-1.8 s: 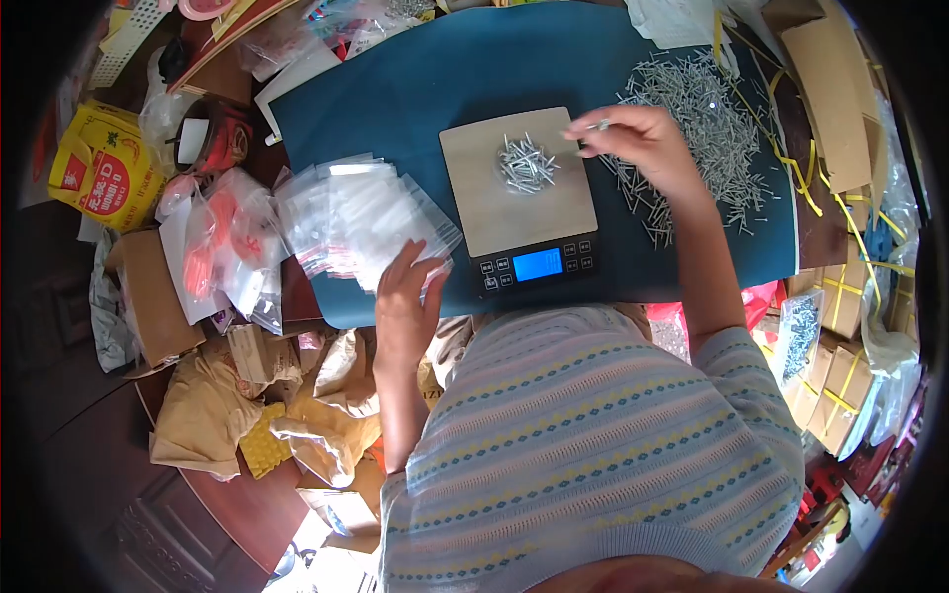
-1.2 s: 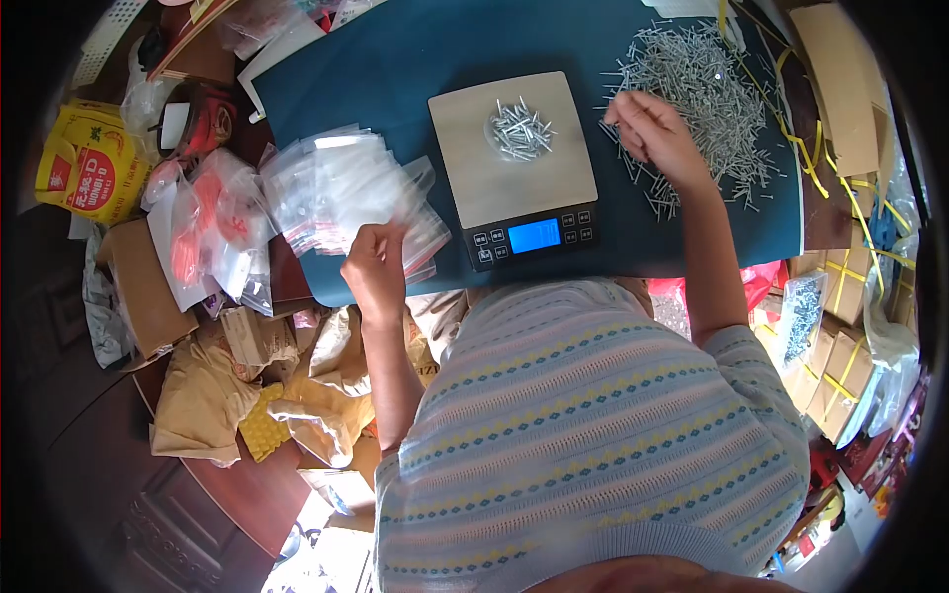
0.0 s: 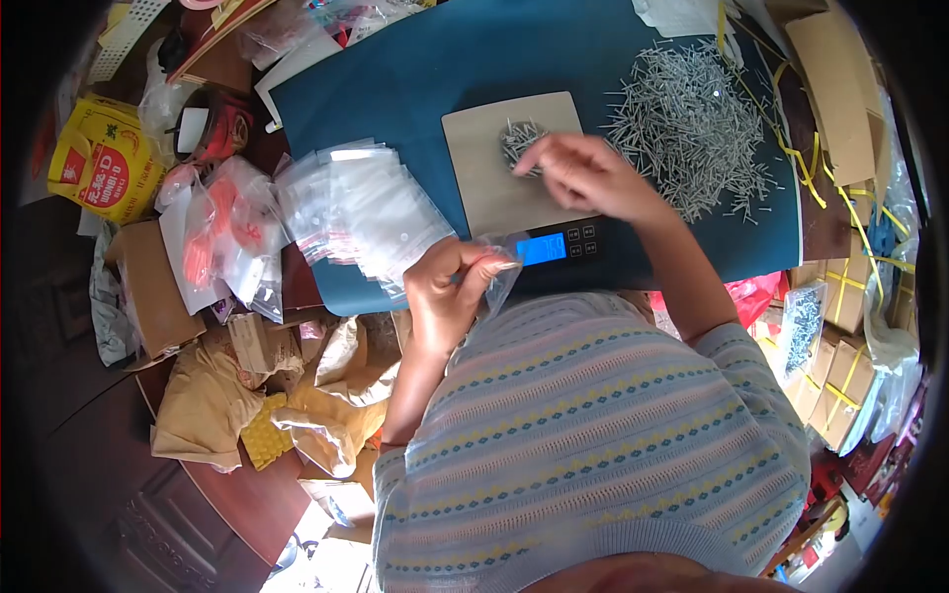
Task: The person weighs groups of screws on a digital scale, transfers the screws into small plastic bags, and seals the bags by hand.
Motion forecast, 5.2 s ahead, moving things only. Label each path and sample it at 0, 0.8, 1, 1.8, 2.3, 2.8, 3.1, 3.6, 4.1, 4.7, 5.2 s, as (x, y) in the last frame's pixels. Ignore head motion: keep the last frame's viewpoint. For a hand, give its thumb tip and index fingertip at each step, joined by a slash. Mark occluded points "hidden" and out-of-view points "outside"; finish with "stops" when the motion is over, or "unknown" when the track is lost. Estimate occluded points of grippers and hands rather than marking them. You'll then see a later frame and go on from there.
small clear plastic cup: (522, 145) (522, 145) (522, 145) (529, 187) (536, 149) stops
bunch of silver screws: (520, 142) (520, 142) (520, 142) (528, 199) (483, 196) (463, 235) (467, 231) (473, 225) hidden hidden hidden
clear zip bag: (497, 270) (494, 213) (506, 222) (514, 211) (490, 194) (470, 227) (474, 240) (472, 225) (362, 329) hidden hidden
left hand: (504, 259)/(491, 254) (492, 249)/(479, 257) (497, 254)/(489, 254) (522, 224)/(532, 213) (476, 210)/(473, 206) (488, 224)/(482, 208) (495, 236)/(489, 226) (436, 251)/(429, 244) (344, 322)/(338, 317) (387, 284)/(380, 279) (390, 279)/(384, 276)
right hand: (541, 154)/(521, 177) (607, 134)/(619, 133) (583, 152)/(589, 114) (544, 194)/(511, 179) (538, 177)/(534, 120) (501, 212)/(515, 205) (495, 242)/(518, 221) (518, 222)/(533, 209) (682, 128)/(708, 102) (671, 139)/(681, 113) (687, 143)/(688, 121)

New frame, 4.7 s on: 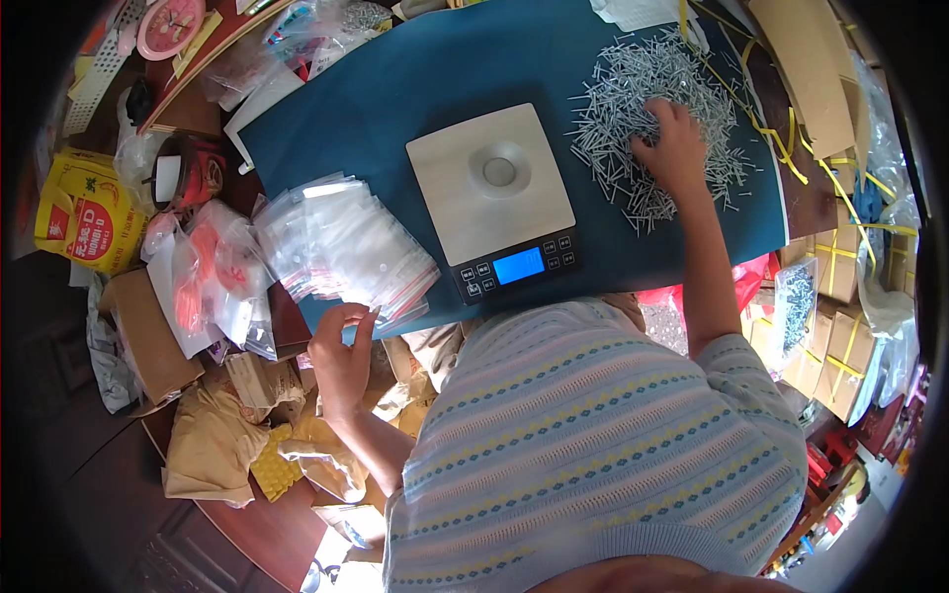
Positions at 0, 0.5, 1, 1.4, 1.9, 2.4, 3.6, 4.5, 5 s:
bunch of silver screws: hidden (664, 130) (681, 104) (584, 110) (487, 175) stops
clear zip bag: hidden hidden hidden hidden hidden (388, 250) (416, 246) (510, 304) (463, 250)
left hand: (369, 317)/(362, 313) (372, 312)/(366, 310) (374, 315)/(368, 312) (378, 315)/(372, 312) (394, 312)/(386, 304) (380, 270)/(377, 256) (395, 283)/(398, 259) (493, 296)/(475, 301) (486, 293)/(468, 298)
right hand: (640, 137)/(647, 109) (657, 139)/(656, 116) (673, 111)/(668, 95) (572, 124)/(558, 112) (509, 144)/(499, 135) (610, 152)/(607, 141) (505, 158)/(504, 148) (484, 255)/(511, 256) (492, 139)/(477, 154)

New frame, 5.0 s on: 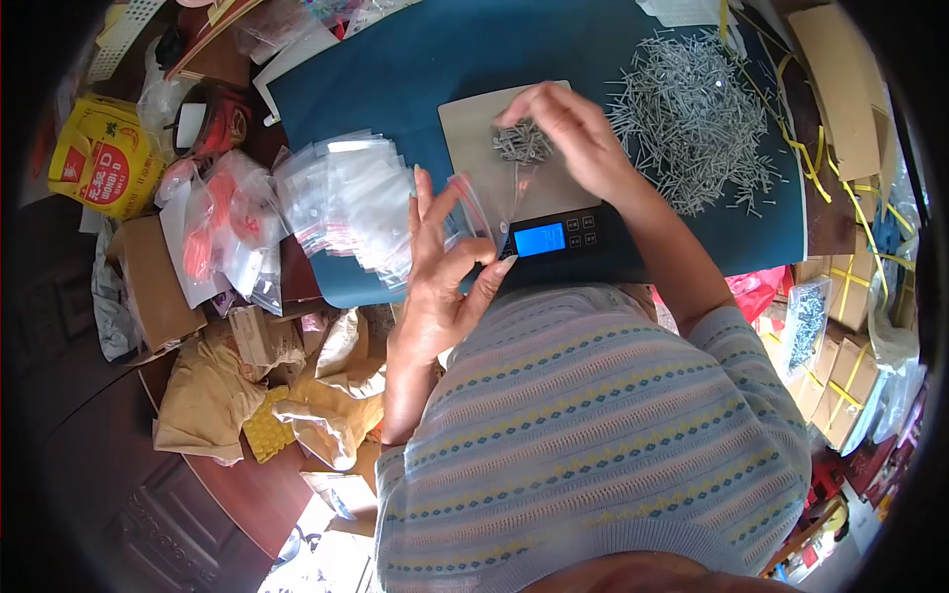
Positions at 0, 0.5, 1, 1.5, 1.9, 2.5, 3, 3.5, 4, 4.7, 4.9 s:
small clear plastic cup: (520, 139) (520, 139) (520, 139) (520, 139) (520, 139) (540, 149) (538, 180) (536, 137) stops
bunch of silver screws: (520, 141) (520, 141) (520, 141) (520, 141) (520, 141) (535, 147) (518, 192) (480, 194) (477, 233) (479, 255) (479, 260)
clear zip bag: (489, 211) (453, 255) (445, 222) (439, 218) (439, 216) (487, 202) (507, 207) (482, 195) (480, 227) (484, 257) (483, 258)
left hand: (508, 258)/(489, 260) (433, 241)/(424, 244) (435, 235)/(430, 235) (433, 235)/(427, 235) (435, 232)/(429, 232) (488, 226)/(488, 217) (524, 216)/(530, 203) (470, 210)/(470, 204) (486, 246)/(474, 227) (497, 258)/(499, 243) (504, 264)/(500, 247)
right hand: (530, 103)/(513, 117) (559, 139)/(563, 94) (520, 198)/(526, 103) (528, 196)/(535, 93) (528, 184)/(531, 106) (549, 181)/(532, 120) (562, 199)/(515, 162) (550, 170)/(548, 115) (524, 217)/(534, 210) (501, 267)/(527, 246) (507, 268)/(529, 250)

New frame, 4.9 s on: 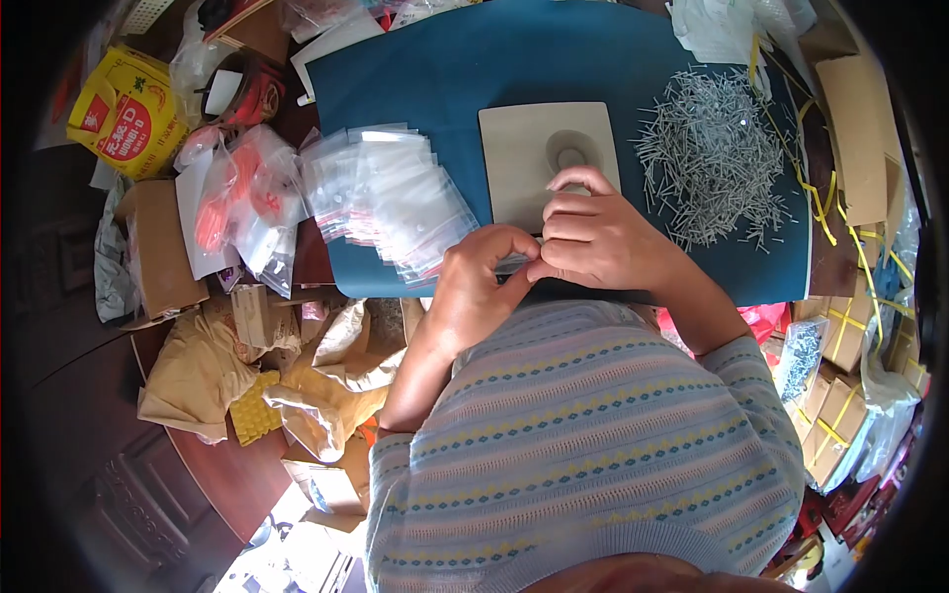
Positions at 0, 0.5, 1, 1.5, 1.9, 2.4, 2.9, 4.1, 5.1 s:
bunch of silver screws: (512, 264) (511, 265) (514, 267) (532, 252) (392, 312) hidden hidden hidden hidden
clear zip bag: (515, 262) (514, 263) (517, 266) (534, 253) (394, 312) hidden hidden hidden hidden
bunch of silver screws: hidden hidden hidden hidden hidden hidden hidden (697, 122) (651, 150)
left hand: (533, 271)/(532, 254) (541, 271)/(533, 256) (545, 272)/(538, 259) (504, 276)/(496, 270) (374, 337)/(370, 333) (458, 259)/(452, 232) (473, 230)/(476, 215) (448, 229)/(450, 210) (452, 236)/(457, 214)
right hand: (538, 274)/(561, 260) (536, 276)/(559, 262) (541, 279)/(567, 263) (559, 281)/(594, 257) (679, 128)/(686, 116) (672, 133)/(690, 117) (669, 146)/(683, 127) (690, 135)/(684, 119) (656, 164)/(647, 142)

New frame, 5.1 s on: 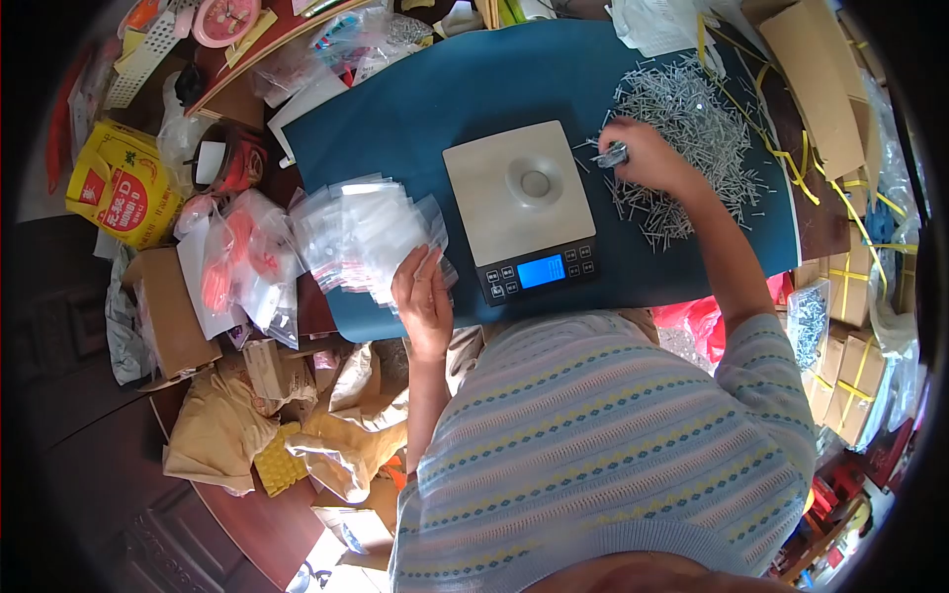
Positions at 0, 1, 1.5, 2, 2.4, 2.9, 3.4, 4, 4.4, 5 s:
small clear plastic cup: (534, 181) (534, 181) (534, 181) (534, 181) (534, 181) (534, 181) (534, 181) (529, 233) (536, 225) (529, 187)
bunch of silver screws: (611, 156) (527, 177) (533, 179) (533, 179) (533, 179) (533, 179) (533, 179) (525, 244) (515, 248) (499, 255)
clear zip bag: (426, 230) (419, 231) (372, 223) (441, 303) (456, 287) (537, 276) (516, 253) (519, 254) (522, 248) (508, 246)
left hand: (435, 272)/(436, 252) (427, 271)/(426, 250) (373, 274)/(373, 252) (437, 286)/(423, 299) (457, 283)/(444, 273) (526, 302)/(509, 301) (520, 300)/(508, 294) (525, 267)/(531, 258) (528, 263)/(533, 257) (488, 264)/(487, 257)
right hand: (619, 168)/(605, 149) (530, 187)/(518, 175) (601, 142)/(599, 133) (581, 161)/(586, 140) (598, 138)/(604, 126) (517, 240)/(531, 240) (544, 206)/(543, 149) (542, 238)/(514, 226) (556, 226)/(516, 214) (536, 231)/(540, 213)

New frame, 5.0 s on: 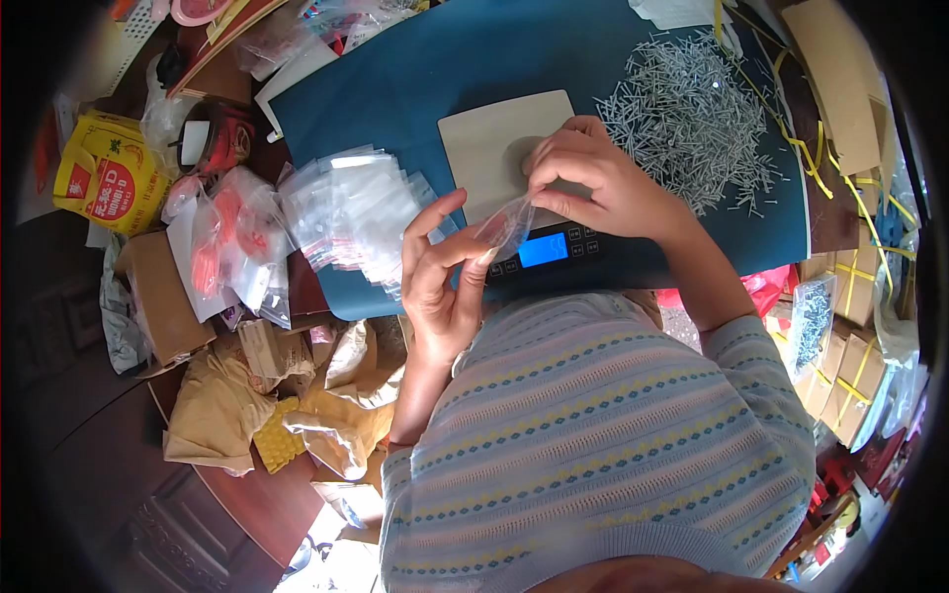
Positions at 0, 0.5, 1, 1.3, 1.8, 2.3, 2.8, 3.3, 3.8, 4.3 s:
bunch of silver screws: (497, 237) (482, 265) (503, 250) (413, 301) hidden hidden hidden hidden hidden hidden
clear zip bag: (507, 227) (492, 259) (503, 250) (413, 302) hidden hidden hidden hidden hidden hidden
bunch of silver screws: hidden hidden hidden hidden (614, 135) (620, 149) (617, 110) (598, 101) (532, 161) (532, 161)
left hand: (485, 247)/(483, 239) (507, 259)/(503, 243) (470, 269)/(462, 267) (372, 332)/(372, 324) (434, 270)/(426, 247) (435, 238)/(437, 225) (419, 244)/(418, 228) (421, 238)/(421, 224) (420, 237)/(419, 222) (415, 239)/(411, 219)
right hand: (539, 210)/(543, 191) (518, 256)/(532, 244) (531, 261)/(559, 236) (596, 131)/(602, 116) (611, 143)/(614, 111) (637, 185)/(609, 133) (618, 122)/(609, 103) (597, 118)/(583, 101) (550, 147)/(539, 134) (619, 126)/(608, 151)

